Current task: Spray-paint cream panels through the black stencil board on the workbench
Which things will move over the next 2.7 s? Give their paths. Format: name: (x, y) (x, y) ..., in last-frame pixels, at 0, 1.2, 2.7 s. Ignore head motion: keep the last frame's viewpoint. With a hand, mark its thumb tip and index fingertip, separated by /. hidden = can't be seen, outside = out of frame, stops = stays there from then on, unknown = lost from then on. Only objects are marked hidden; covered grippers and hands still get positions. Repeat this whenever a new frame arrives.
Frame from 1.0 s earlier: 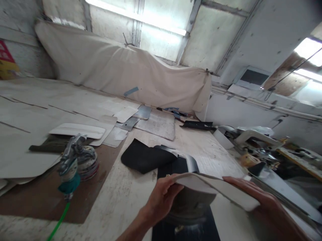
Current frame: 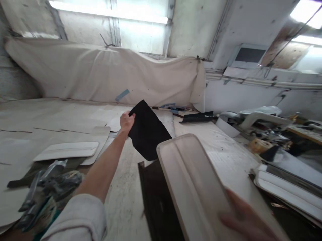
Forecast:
black flexible stencil sheet: (147, 131) (162, 127) (161, 136)
left hand: (135, 114)/(133, 115) (153, 106)/(149, 105) (145, 115)/(144, 115)
right hand: (220, 213)/(215, 193) (204, 181)/(200, 178) (197, 187)/(193, 186)

